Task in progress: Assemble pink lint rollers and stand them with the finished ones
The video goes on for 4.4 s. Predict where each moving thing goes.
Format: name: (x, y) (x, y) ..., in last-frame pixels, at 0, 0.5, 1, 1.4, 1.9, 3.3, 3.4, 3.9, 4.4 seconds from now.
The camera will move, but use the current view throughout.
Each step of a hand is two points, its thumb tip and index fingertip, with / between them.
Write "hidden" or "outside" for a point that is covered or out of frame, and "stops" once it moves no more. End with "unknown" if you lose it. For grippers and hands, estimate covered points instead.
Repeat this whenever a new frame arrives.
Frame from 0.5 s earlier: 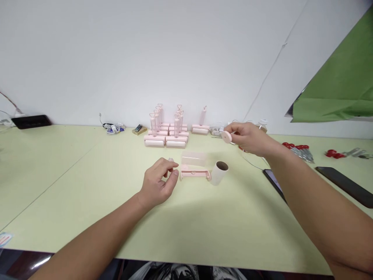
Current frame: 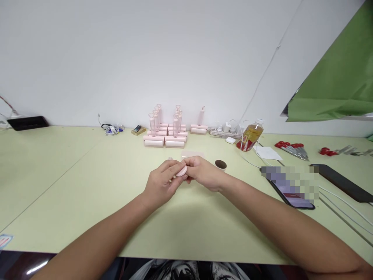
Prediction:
white adhesive paper roll: (220, 166) (220, 166) (220, 166) (220, 166) (220, 166) (220, 166) (216, 171) (216, 170) (215, 175)
pink roller frame: (195, 172) (195, 172) (183, 177) (193, 180) stops
round pink end cap: (182, 170) (168, 164) (163, 164) (166, 166) (167, 168) (170, 169) (172, 170) (181, 174) (190, 178)
left hand: (182, 174)/(189, 165) (171, 163)/(166, 166) (171, 163)/(162, 168) (174, 165)/(165, 167) (175, 166)/(167, 169) (179, 168)/(170, 171) (176, 167)/(171, 172) (176, 171)/(173, 176) (196, 187)/(189, 172)
right hand: (179, 171)/(180, 175) (180, 168)/(182, 168) (180, 167)/(179, 163) (223, 155)/(215, 146) (223, 167)/(223, 165) (219, 172)/(225, 159) (218, 173)/(220, 163) (216, 172)/(218, 159) (223, 178)/(224, 168)

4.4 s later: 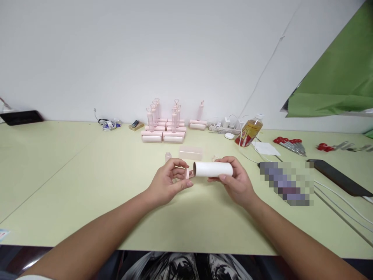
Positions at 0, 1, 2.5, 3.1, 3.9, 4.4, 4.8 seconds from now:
white adhesive paper roll: (213, 170) (203, 178) (196, 179) (183, 175) (181, 181) (190, 189) (193, 192)
pink roller frame: (192, 177) hidden (201, 170) (199, 176) (201, 204) stops
round pink end cap: (188, 173) (184, 174) (175, 178) hidden hidden hidden hidden
left hand: (193, 182)/(186, 167) (193, 185)/(186, 171) (192, 189)/(185, 167) (175, 163)/(174, 155) (173, 157)/(177, 161) (186, 164)/(182, 172) (191, 169)/(187, 174)
right hand: (221, 173)/(222, 163) (210, 185)/(208, 175) (210, 173)/(210, 172) (207, 177)/(201, 171) (210, 178)/(202, 186) (206, 176)/(199, 186) (204, 176)/(198, 186)

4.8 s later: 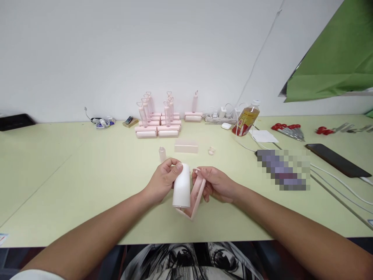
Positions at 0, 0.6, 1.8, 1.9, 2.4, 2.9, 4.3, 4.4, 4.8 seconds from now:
white adhesive paper roll: (182, 186) (186, 190) (189, 192) (189, 192) (190, 194) (191, 193) (185, 186) (185, 184) (192, 165)
pink roller frame: (197, 195) (192, 200) (205, 183) (205, 183) (206, 184) (207, 184) (196, 184) (196, 182) (197, 173)
left hand: (184, 162)/(181, 167) (192, 196)/(201, 177) (198, 202)/(204, 184) (198, 201)/(203, 183) (198, 202)/(204, 184) (197, 203)/(203, 183) (191, 193)/(196, 176) (191, 189)/(195, 174) (188, 178)/(185, 165)
right hand: (199, 169)/(194, 179) (199, 170)/(189, 187) (202, 191)/(203, 190) (202, 192)/(204, 191) (204, 193)/(208, 191) (202, 194)/(206, 193) (191, 194)/(190, 189) (191, 193)/(188, 183) (209, 162)/(204, 152)

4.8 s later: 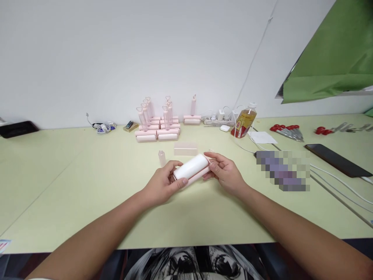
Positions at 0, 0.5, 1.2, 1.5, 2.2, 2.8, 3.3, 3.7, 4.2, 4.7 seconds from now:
white adhesive paper roll: (191, 168) (193, 182) (201, 163) (195, 167) stops
pink roller frame: (196, 176) (206, 183) (210, 169) (205, 170) stops
translucent pink handle: (162, 158) (162, 158) (162, 158) (162, 157) (175, 169) (177, 168) (179, 170) (183, 174) (190, 176) (190, 178)
pink hanging loop cap: (211, 153) (211, 153) (211, 153) (211, 153) (211, 154) (212, 155) (206, 165) (205, 171) (205, 173) (206, 178)
left hand: (187, 180)/(184, 167) (184, 179)/(177, 165) (166, 159)/(155, 144) (168, 162)/(162, 151) (181, 174)/(181, 170) (178, 170)/(172, 165) (180, 177)/(174, 170) (181, 178)/(177, 173) (181, 180)/(184, 173) (182, 182)/(186, 176)
right hand: (208, 164)/(204, 155) (203, 187)/(199, 186) (205, 165)/(208, 169) (199, 167)/(204, 173) (205, 157)/(211, 166) (212, 154)/(212, 158) (205, 167)/(209, 169) (201, 173)/(206, 174) (201, 173)/(207, 187) (200, 178)/(207, 189)

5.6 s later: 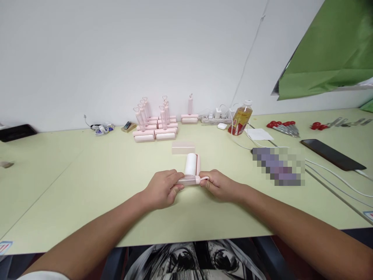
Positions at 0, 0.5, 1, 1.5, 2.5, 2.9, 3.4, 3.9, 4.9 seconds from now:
white adhesive paper roll: (191, 165) (191, 165) (191, 165) (190, 164) (169, 151) (169, 151) (169, 152) (172, 154) (210, 136)
pink roller frame: (199, 166) (199, 166) (199, 166) (199, 168) (172, 155) (173, 156) (176, 156) (180, 159) (217, 144)
translucent pink handle: (186, 180) (187, 182) (192, 178) (200, 154) (191, 167) (189, 166) (189, 166) (190, 169) (208, 158)
pink hanging loop cap: (202, 180) (204, 181) (210, 177) (210, 176) (208, 174) hidden hidden hidden (209, 174)
left hand: (181, 185)/(185, 179) (184, 187)/(188, 182) (194, 184)/(193, 168) (190, 175)/(186, 163) (165, 157)/(170, 158) (166, 158)/(171, 155) (171, 162)/(170, 150) (176, 165)/(172, 154) unknown
right hand: (199, 183)/(202, 189) (201, 184)/(205, 190) (201, 182)/(197, 181) (203, 159)/(203, 164) (198, 179)/(197, 172) (198, 175)/(194, 173) (198, 173)/(191, 169) (195, 178)/(187, 171) (207, 166)/(205, 158)

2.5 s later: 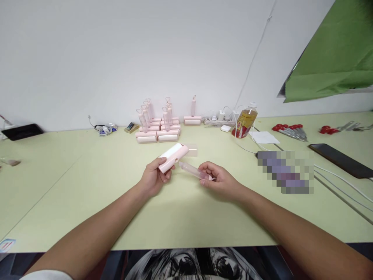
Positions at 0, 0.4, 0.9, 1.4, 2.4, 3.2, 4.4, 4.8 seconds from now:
white adhesive paper roll: (171, 153) (171, 154) (171, 154) (174, 156) (212, 139) (182, 161) stops
pink roller frame: (174, 159) (175, 159) (178, 160) (181, 162) (212, 149) (190, 167) stops
translucent pink handle: (193, 170) (192, 169) (191, 169) (192, 172) (211, 162) (200, 175) stops
pink hanging loop cap: (211, 178) hidden hidden hidden (211, 178) (223, 197) stops
clear plastic roller cover: (191, 150) (191, 150) (191, 150) (191, 150) hidden (172, 149) (180, 156) (180, 156)
left hand: (167, 159)/(172, 160) (168, 161)/(173, 157) (173, 164)/(172, 152) (178, 168)/(174, 156) unknown
right hand: (200, 182)/(199, 175) (200, 178)/(196, 176) (200, 177)/(193, 172) (197, 181)/(189, 173) (210, 169)/(207, 161) (203, 185)/(198, 180) stops

